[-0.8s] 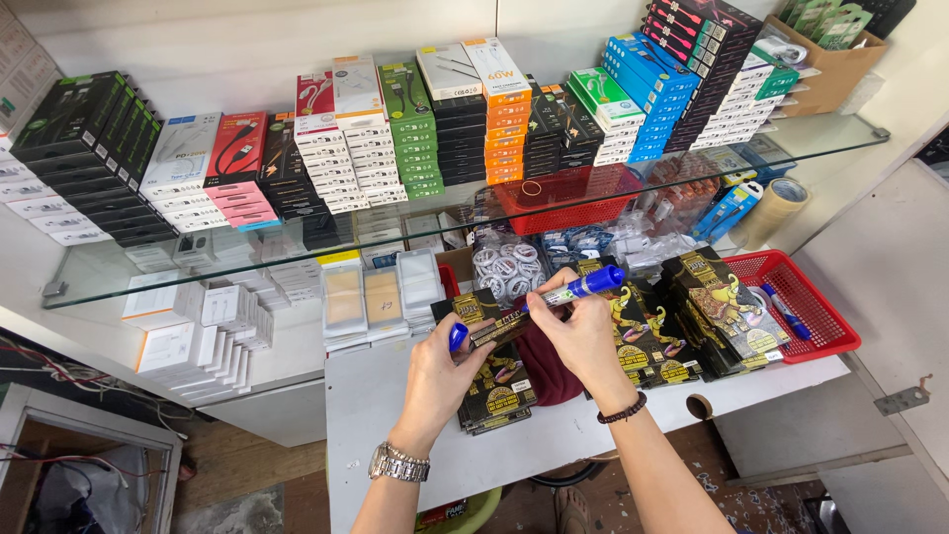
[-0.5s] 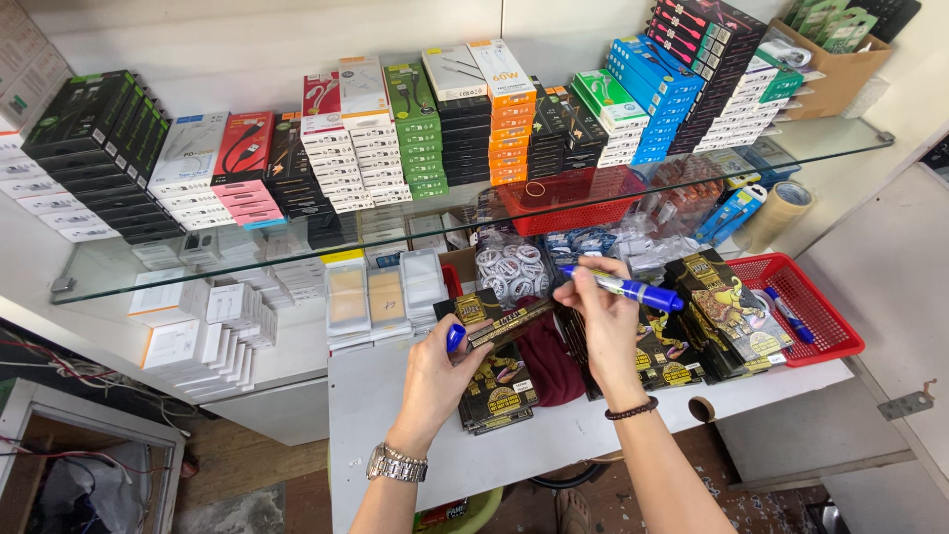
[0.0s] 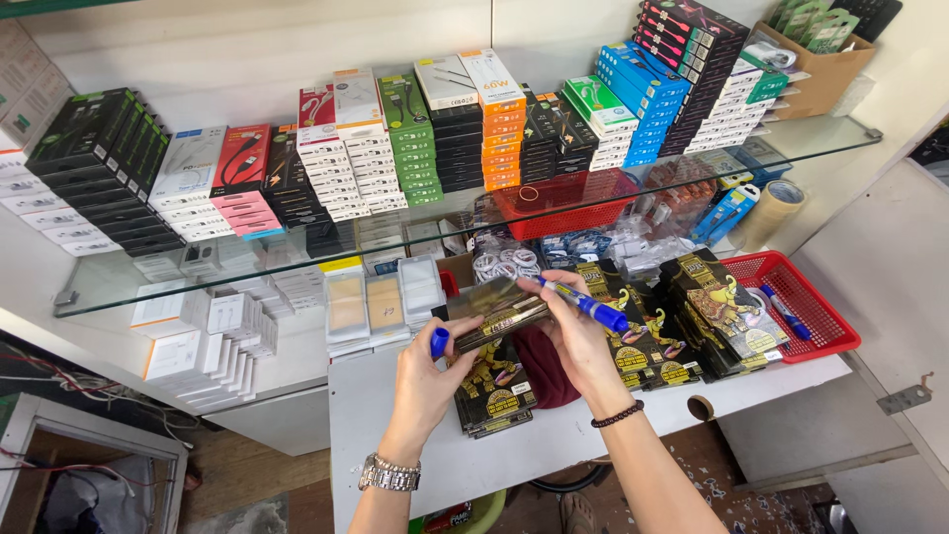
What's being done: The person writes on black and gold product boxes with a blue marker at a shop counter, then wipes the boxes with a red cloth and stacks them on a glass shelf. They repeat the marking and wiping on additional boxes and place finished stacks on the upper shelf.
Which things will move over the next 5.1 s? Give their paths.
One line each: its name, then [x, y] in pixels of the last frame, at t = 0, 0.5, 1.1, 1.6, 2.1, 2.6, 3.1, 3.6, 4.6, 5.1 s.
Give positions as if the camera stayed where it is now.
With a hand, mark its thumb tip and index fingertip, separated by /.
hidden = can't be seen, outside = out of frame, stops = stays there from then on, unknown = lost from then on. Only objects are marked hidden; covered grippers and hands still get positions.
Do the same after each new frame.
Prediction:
blue and white marker: [581, 303] [575, 297] [575, 302] [525, 288] [525, 286] [545, 295] [515, 317] [518, 350] [547, 287] [543, 303]
blue marker cap: [439, 341] [400, 324] [397, 324] [382, 342] [386, 338] [383, 334] [366, 364] [376, 406] [447, 339] [448, 340]
black and gold product box: [497, 314] [468, 286] [460, 278] [449, 316] [451, 312] [442, 315] [414, 346] [414, 384] [408, 398] [408, 398]
black and gold product box: [492, 378] [492, 378] [492, 378] [492, 378] [492, 378] [492, 378] [492, 378] [470, 353] [483, 333] [454, 338]
left hand: [474, 348]/[442, 355] [435, 314]/[419, 320] [437, 319]/[415, 331] [408, 324]/[405, 329] [409, 320]/[412, 321] [412, 332]/[395, 338] [390, 360]/[378, 364] [400, 397]/[388, 397] [482, 351]/[455, 345] [482, 353]/[459, 337]
right hand: [549, 291]/[546, 279] [531, 303]/[543, 265] [531, 302]/[545, 267] [491, 285]/[491, 270] [493, 279]/[491, 269] [520, 286]/[513, 283] [493, 312]/[495, 301] [512, 353]/[520, 330] [528, 286]/[529, 291] [502, 320]/[505, 320]

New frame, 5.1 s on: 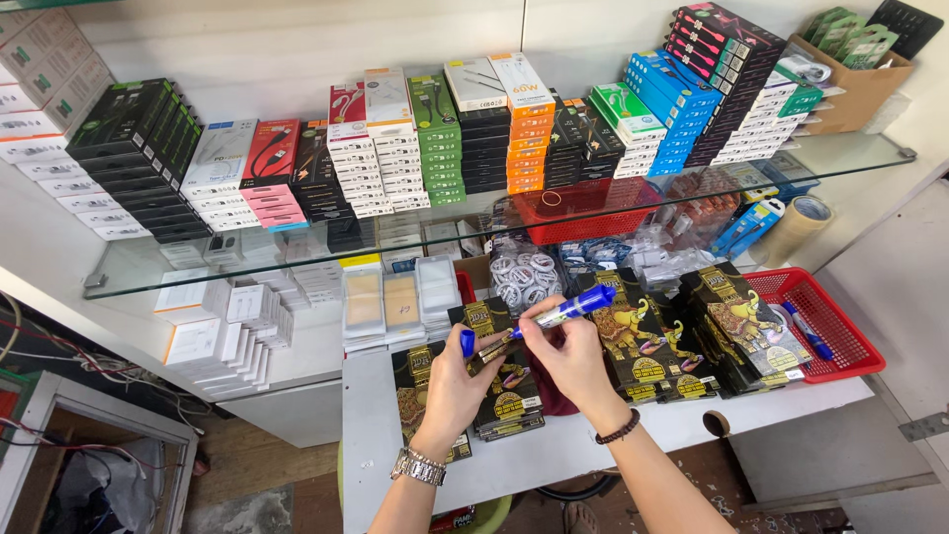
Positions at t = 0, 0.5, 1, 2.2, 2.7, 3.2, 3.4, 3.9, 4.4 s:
blue and white marker: [565, 310] [601, 297] [560, 315] [563, 311] [566, 310] [566, 311] [567, 310] [568, 308] [577, 306]
right hand: [522, 326]/[526, 326] [555, 300]/[556, 296] [520, 325]/[528, 328] [522, 320]/[531, 325] [523, 321]/[533, 325] [523, 320]/[534, 324] [526, 319]/[535, 323] [529, 316]/[539, 322] [535, 314]/[545, 320]

